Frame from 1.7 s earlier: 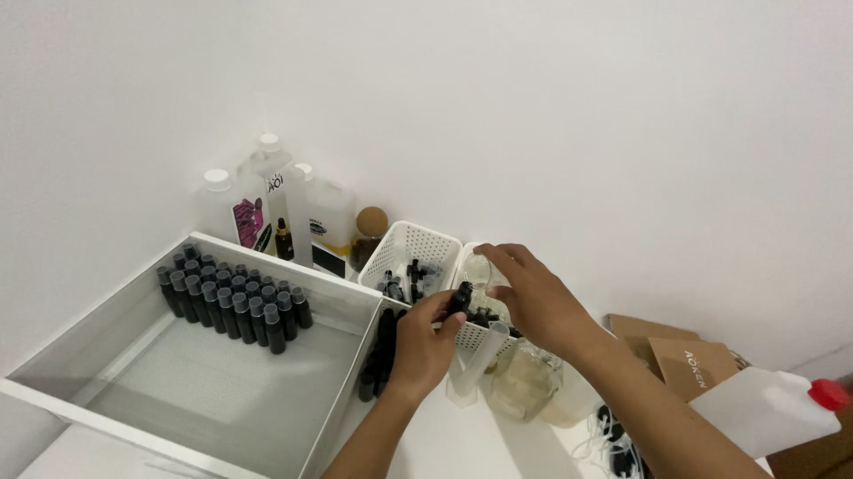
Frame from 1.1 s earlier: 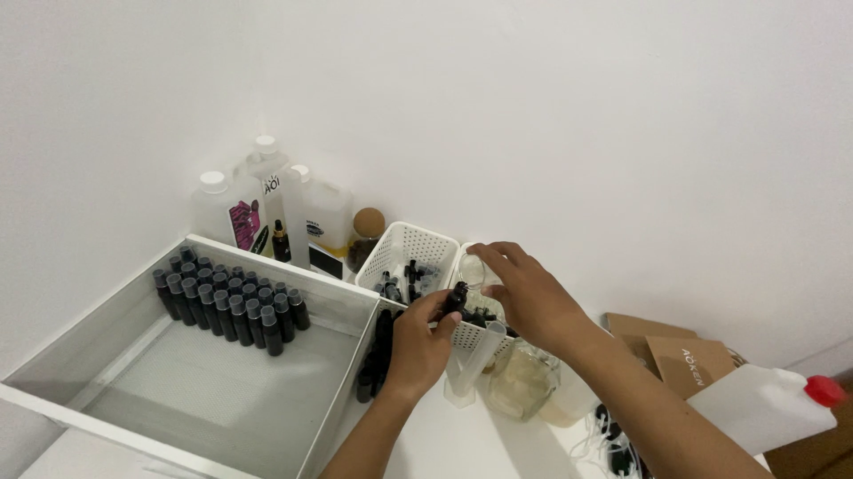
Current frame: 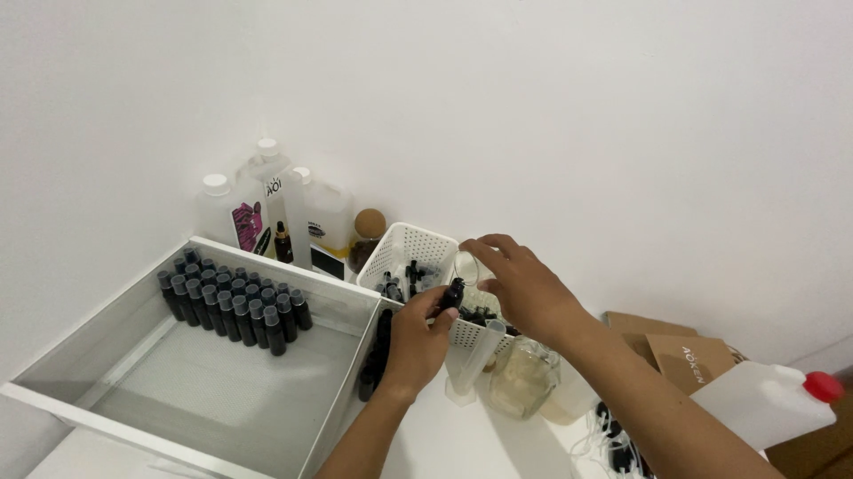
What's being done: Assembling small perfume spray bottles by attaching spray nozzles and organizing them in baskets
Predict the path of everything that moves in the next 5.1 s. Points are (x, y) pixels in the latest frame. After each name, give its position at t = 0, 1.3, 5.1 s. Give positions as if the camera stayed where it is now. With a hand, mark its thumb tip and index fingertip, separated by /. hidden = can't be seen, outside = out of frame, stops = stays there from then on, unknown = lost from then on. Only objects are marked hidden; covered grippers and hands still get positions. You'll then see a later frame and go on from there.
black spray bottle: (449, 299) (442, 298) (426, 307)
left hand: (453, 309)/(452, 288) (448, 304)/(444, 284) (433, 307)/(429, 289)

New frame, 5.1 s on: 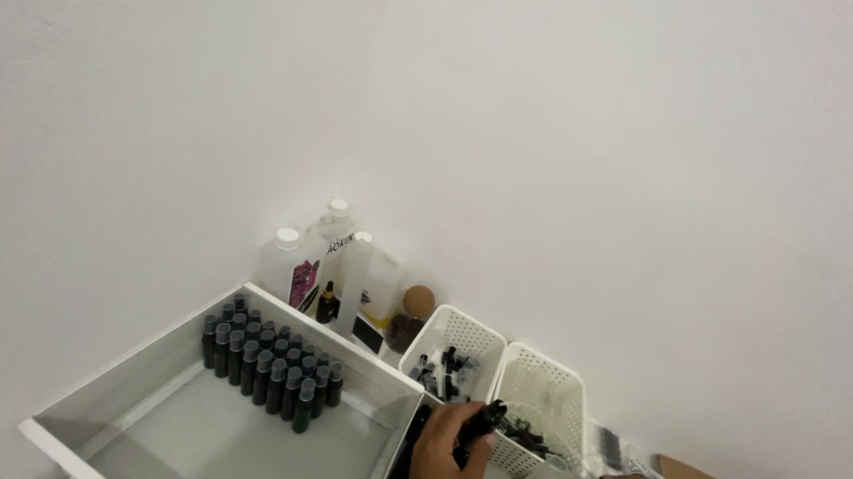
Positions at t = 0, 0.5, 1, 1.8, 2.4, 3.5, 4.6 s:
black spray bottle: (478, 426) (488, 442) (479, 459) (522, 409) (542, 414) (553, 412) (610, 470)
black spray nozzle: hidden (589, 462) (515, 447) (541, 395) (567, 396) (582, 387) (610, 418)
left hand: (489, 430)/(484, 403) (498, 451)/(495, 423) (492, 458)/(495, 443) (521, 402)/(531, 408) (547, 410)/(558, 423) (560, 426)/(566, 422) (485, 382)/(484, 381)

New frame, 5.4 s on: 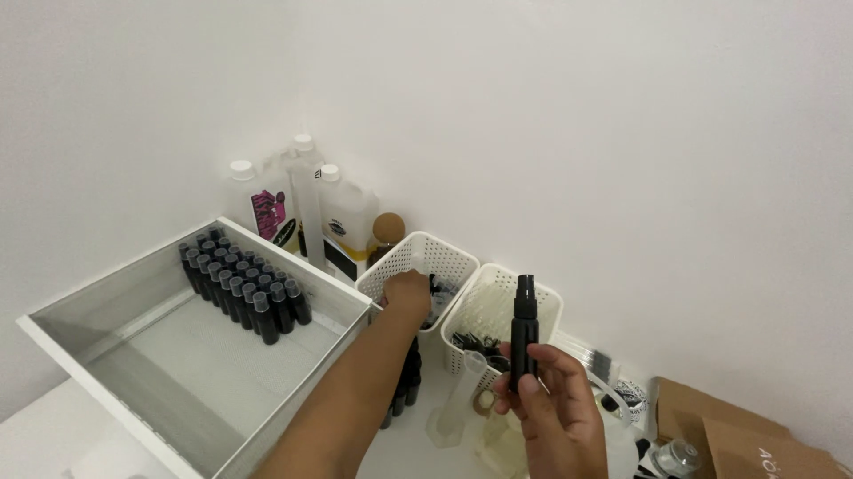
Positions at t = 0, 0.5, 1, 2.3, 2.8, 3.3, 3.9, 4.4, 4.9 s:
black spray bottle: (524, 349) (504, 341) (476, 336) hidden hidden hidden (314, 320) stops
black spray nozzle: (525, 294) (503, 289) (468, 290) hidden hidden hidden (310, 302) stops
small clear cap: hidden hidden (452, 295) hidden hidden hidden (310, 299) stops
plastic graduated cylinder: (460, 397) (460, 397) (460, 397) (460, 397) (460, 397) (460, 397) (460, 397) (476, 409) (474, 419)
left hand: (413, 311)/(415, 302) (451, 259)/(457, 251) (451, 297)/(457, 279) (298, 256)/(309, 276) (318, 307)/(329, 303) (302, 312)/(321, 299) (439, 436)/(437, 402) (465, 448)/(456, 423) (456, 466)/(448, 435)
right hand: (529, 381)/(531, 354) (510, 377)/(508, 351) (473, 386)/(482, 364) (597, 397)/(606, 384) (641, 412)/(629, 392) (642, 409)/(636, 395) (610, 408)/(616, 387) (556, 445)/(584, 393) (507, 457)/(540, 411)

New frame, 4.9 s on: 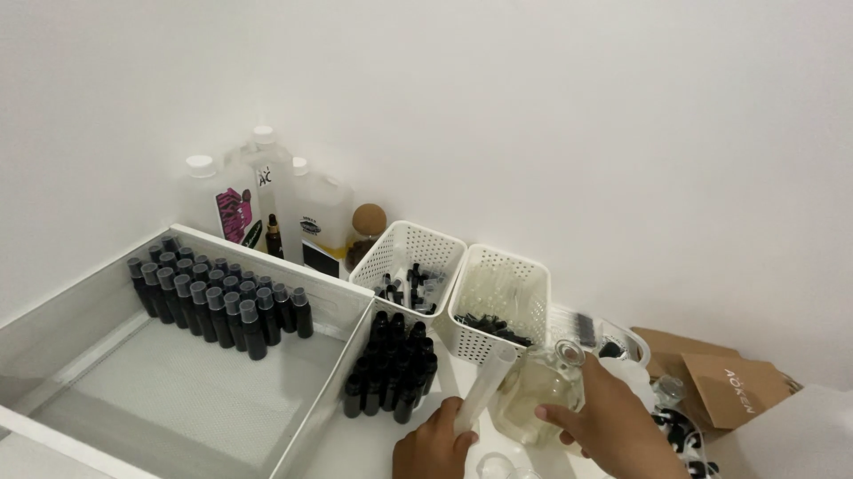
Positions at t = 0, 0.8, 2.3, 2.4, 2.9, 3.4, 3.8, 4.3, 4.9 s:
glass jug of yellowish liquid: (540, 395) (530, 415) (573, 421) (576, 421) (586, 420) (591, 423) (593, 426) stops
right hand: (538, 412)/(556, 365) (507, 436)/(565, 377) (556, 433)/(542, 349) (558, 431)/(541, 348) stops

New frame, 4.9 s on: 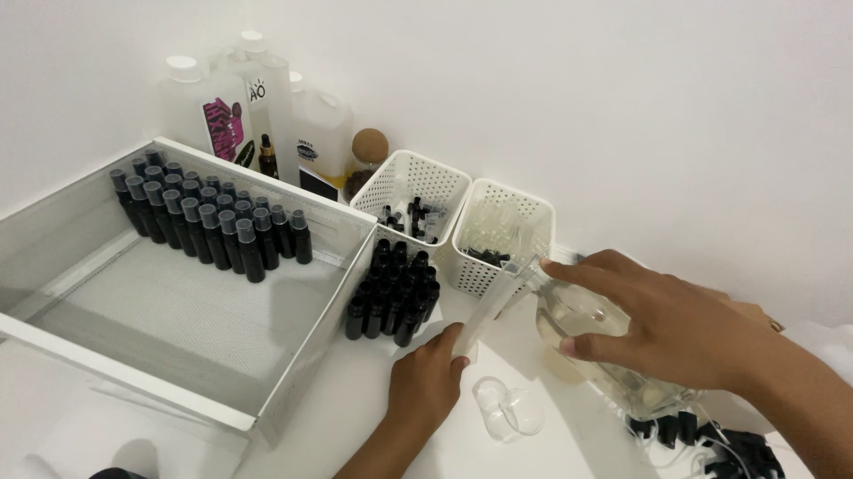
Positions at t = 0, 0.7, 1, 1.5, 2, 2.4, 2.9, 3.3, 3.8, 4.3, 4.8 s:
glass jug of yellowish liquid: (605, 338) (607, 341) (608, 341) (609, 341) (609, 340) (609, 340) (609, 340) (609, 340) (608, 341) (585, 344) (546, 338)
right hand: (568, 344)/(549, 265) (567, 344)/(545, 264) (567, 344)/(546, 265) (567, 343)/(546, 265) (570, 344)/(546, 264) (569, 344)/(545, 264) (566, 344)/(545, 265) (566, 344)/(545, 264) (566, 344)/(546, 264) (556, 351)/(550, 270) (527, 356)/(554, 282)

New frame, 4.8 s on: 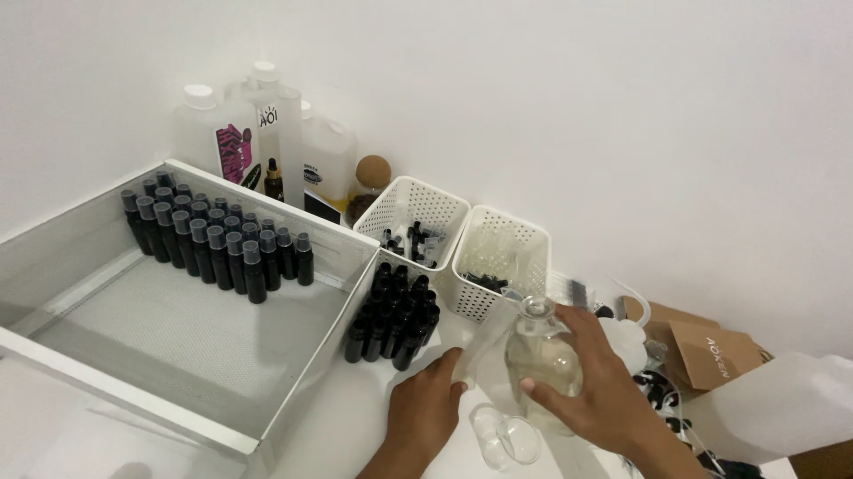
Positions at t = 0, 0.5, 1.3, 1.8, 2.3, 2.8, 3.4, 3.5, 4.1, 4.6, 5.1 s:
glass jug of yellowish liquid: (544, 366) (524, 364) (531, 350) stops
plastic squeeze wash bottle: (620, 350) (620, 350) (620, 350) (609, 361) (636, 367) (623, 383) (632, 384) (633, 384) (656, 385) stops
right hand: (526, 384)/(552, 310) (516, 374)/(551, 314) (540, 371)/(583, 360) (569, 381)/(636, 347) (618, 399)/(643, 341) (606, 410)/(618, 358) (617, 407)/(629, 363) (620, 407)/(631, 363) (645, 408)/(663, 357) stops

